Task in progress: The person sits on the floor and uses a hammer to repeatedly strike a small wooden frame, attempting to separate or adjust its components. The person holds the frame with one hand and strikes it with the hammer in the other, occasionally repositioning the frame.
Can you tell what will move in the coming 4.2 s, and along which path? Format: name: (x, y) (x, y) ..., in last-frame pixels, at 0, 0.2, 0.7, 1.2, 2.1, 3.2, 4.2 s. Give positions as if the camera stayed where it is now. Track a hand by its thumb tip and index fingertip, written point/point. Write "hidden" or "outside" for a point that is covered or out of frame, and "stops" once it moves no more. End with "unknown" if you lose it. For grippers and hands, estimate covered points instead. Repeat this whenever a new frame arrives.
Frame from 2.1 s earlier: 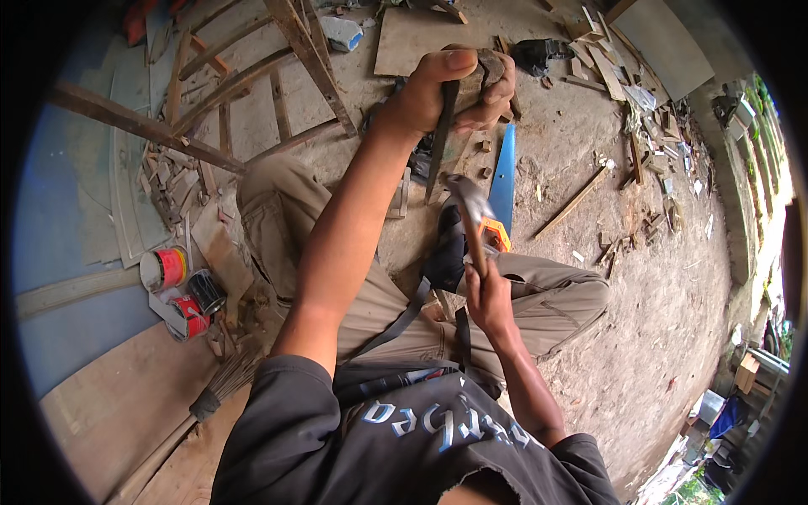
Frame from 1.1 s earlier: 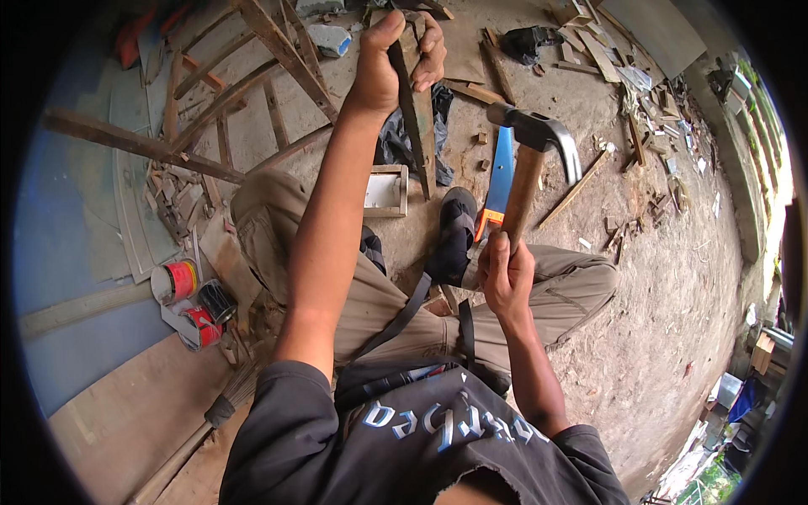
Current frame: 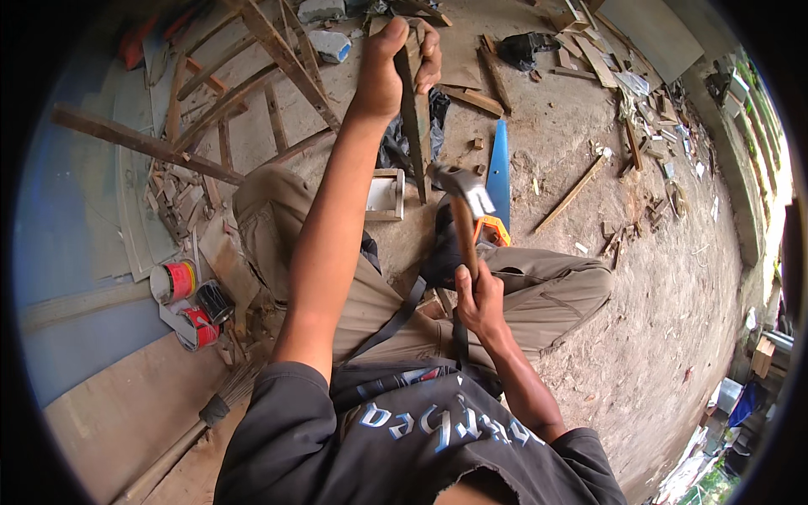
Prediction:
claw hammer with wooden handle: (465, 230) (478, 237) (473, 226) (484, 209) (446, 224) (461, 205) (466, 201)
long narrow wooden plank: (414, 111) (418, 113) (391, 109) (380, 106) (374, 110) (411, 114) (406, 115)
left hand: (392, 23)/(431, 52) (399, 20)/(434, 53) (348, 14)/(389, 39) (328, 19)/(369, 39) (323, 25)/(365, 57) (402, 22)/(431, 60) (387, 27)/(421, 69)
right hand: (458, 269)/(465, 276) (457, 263)/(462, 256) (459, 257)/(465, 252) (473, 244)/(468, 253) (457, 253)/(459, 246) (472, 251)/(470, 228) (481, 207)/(488, 189)

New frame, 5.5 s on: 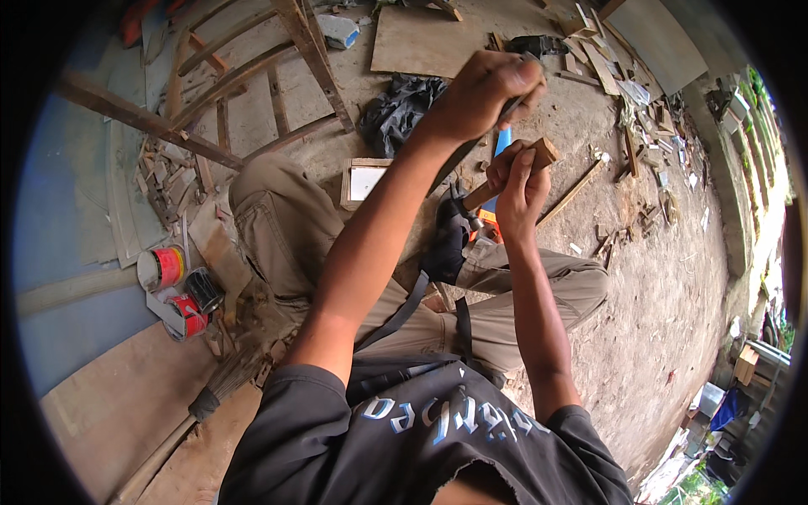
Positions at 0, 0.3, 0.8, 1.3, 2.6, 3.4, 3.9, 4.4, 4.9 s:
claw hammer with wooden handle: (492, 187) (478, 187) (478, 169) (488, 165) (481, 168) (492, 171) (493, 171) (487, 169) (483, 168)
long narrow wooden plank: (465, 146) (442, 105) (426, 91) (456, 107) (430, 94) (450, 97) (473, 127) (449, 110) (449, 105)
left hand: (537, 66)/(531, 107) (449, 11)/(469, 49) outside/(437, 3) (480, 18)/(505, 37) outside/(446, 13) (457, 5)/(485, 21) (516, 50)/(539, 71) (468, 12)/(497, 28) (465, 17)/(495, 36)
right hand: (525, 151)/(505, 153) (516, 167)/(503, 186) (564, 179)/(502, 170) (552, 134)/(517, 146) (548, 153)/(510, 162) (564, 156)/(535, 163) (556, 112)/(527, 126) (554, 146)/(524, 155) (550, 131)/(522, 141)

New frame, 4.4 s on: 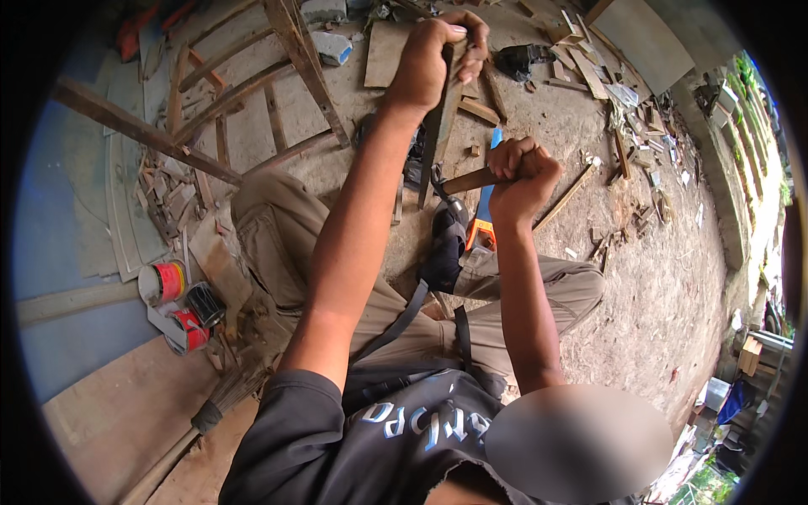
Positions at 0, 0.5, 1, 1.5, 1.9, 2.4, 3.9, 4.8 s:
claw hammer with wooden handle: (480, 178) (476, 177) (476, 173) (479, 179) (473, 181) (472, 171) (480, 183) (480, 200)
long narrow wooden plank: (442, 122) (441, 118) (446, 134) (455, 149) (428, 105) (420, 100) (398, 118) (336, 146)
left hand: (456, 30)/(484, 43) (454, 35)/(483, 51) (464, 65)/(486, 80) (490, 69)/(515, 84) (419, 19)/(447, 31) (407, 10)/(427, 24) (382, 19)/(394, 34) (220, 93)/(260, 91)
right hand: (542, 152)/(514, 162) (538, 138)/(511, 150) (527, 111)/(503, 132) (522, 116)/(497, 136) (535, 163)/(513, 174) (533, 155)/(509, 167) (493, 135)/(491, 162) (485, 208)/(487, 213)

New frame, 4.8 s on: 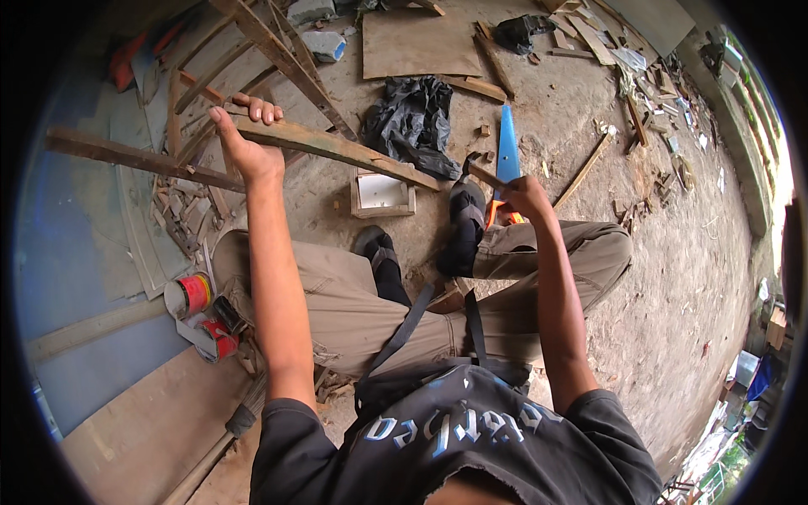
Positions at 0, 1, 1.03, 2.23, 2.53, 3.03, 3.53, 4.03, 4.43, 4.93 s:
claw hammer with wooden handle: (494, 181) (435, 189) (436, 190) (435, 195) (435, 194) (429, 174) (431, 146) (425, 191) (437, 226) (439, 206)
long narrow wooden plank: (331, 146) (384, 183) (387, 181) (411, 163) (410, 166) (408, 168) (410, 169) (412, 163) (410, 164) (419, 87)
left hand: (205, 115)/(246, 105) (273, 241)/(278, 230) (282, 238)/(287, 225) (388, 214)/(367, 236) (390, 214)/(371, 237) (389, 213)/(370, 237) (393, 211)/(372, 234) (393, 212)/(372, 235) (390, 212)/(373, 223) (382, 190)/(381, 177)
right hand: (500, 189)/(502, 194) (429, 209)/(435, 218) (430, 215)/(438, 222) (445, 204)/(447, 220) (443, 208)/(449, 226) (439, 181)/(445, 198) (439, 164)/(450, 182) (441, 197)/(453, 211) (444, 248)/(453, 259) (468, 229)/(494, 225)

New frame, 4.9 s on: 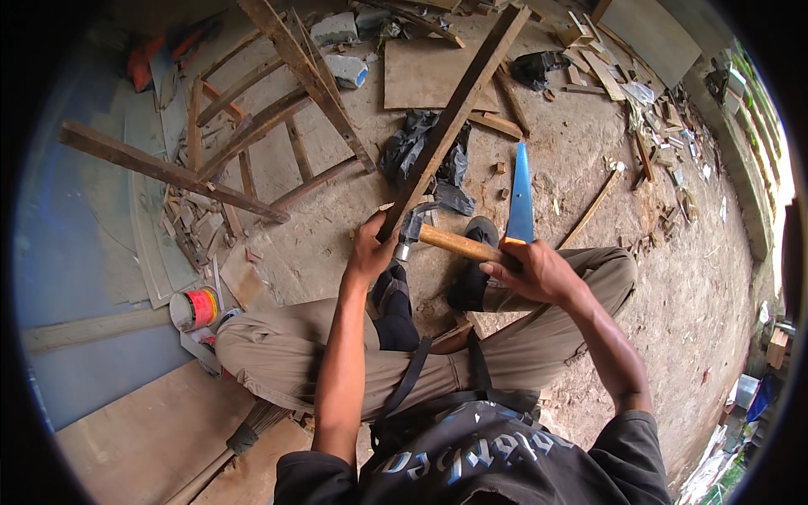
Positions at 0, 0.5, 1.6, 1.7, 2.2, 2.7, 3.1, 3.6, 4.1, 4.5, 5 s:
claw hammer with wooden handle: (462, 246) (474, 239) (550, 216) (561, 214) (520, 230) (522, 262) (507, 268) (509, 283) (500, 289) (489, 286) (489, 269)
long narrow wooden plank: (448, 126) (437, 111) (471, 116) (480, 119) (386, 121) (373, 134) (361, 157) (350, 244) (397, 227) (439, 226) (364, 201)
left hand: (407, 227)/(405, 212) (407, 249)/(405, 233) (449, 274)/(449, 254) (458, 279)/(457, 257) (455, 273)/(453, 248) (398, 249)/(433, 182) (356, 175)/(410, 186) (325, 287)/(411, 240) (388, 285)/(451, 268) (411, 278)/(467, 278) (338, 240)/(407, 230)
right hand: (490, 270)/(512, 267) (512, 259)/(533, 249) (598, 166)/(583, 180) (613, 147)/(582, 161) (602, 138)/(577, 154) (632, 210)/(594, 213) (569, 208)/(548, 233) (583, 226)/(566, 252) (528, 186)/(520, 231) (486, 172)/(490, 216) (560, 184)/(533, 224)

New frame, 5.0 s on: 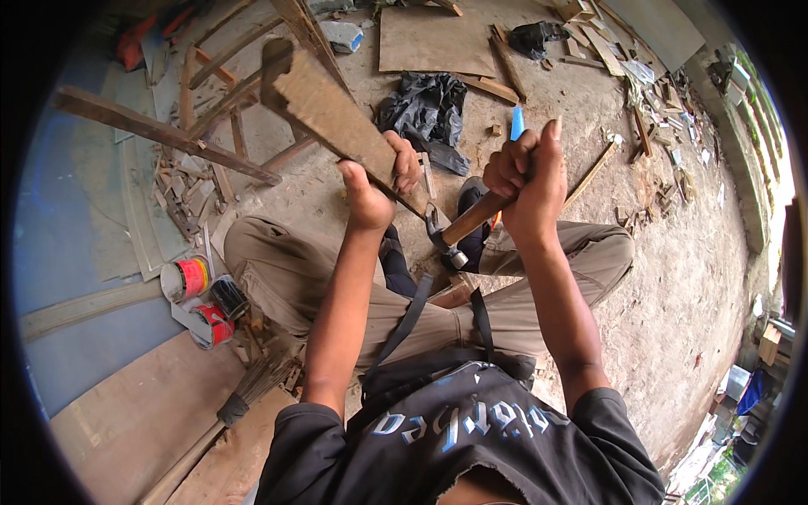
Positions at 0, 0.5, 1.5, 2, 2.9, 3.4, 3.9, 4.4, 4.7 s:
claw hammer with wooden handle: (484, 210) (486, 195) (477, 201) (472, 201) (504, 188) (506, 200) (503, 213) (504, 192) (467, 205)
long narrow wooden plank: (353, 136) (325, 183) (350, 200) (364, 163) (322, 168) (364, 136) (389, 128) (410, 170) (411, 169)
left hand: (325, 171)/(398, 171) (296, 211)/(371, 186) (323, 238)/(398, 225) (326, 183)/(397, 196) (260, 139)/(283, 144) (340, 99)/(349, 101) (417, 156)/(403, 149) (420, 168)/(417, 174) (419, 172)/(406, 172)
right hand: (555, 123)/(529, 164) (559, 110)/(538, 147) (502, 93)/(507, 136) (456, 99)/(473, 139) (520, 163)/(516, 167) (520, 194)/(515, 195) (513, 229)/(509, 222) (505, 214)/(504, 213) (476, 233)/(482, 231)

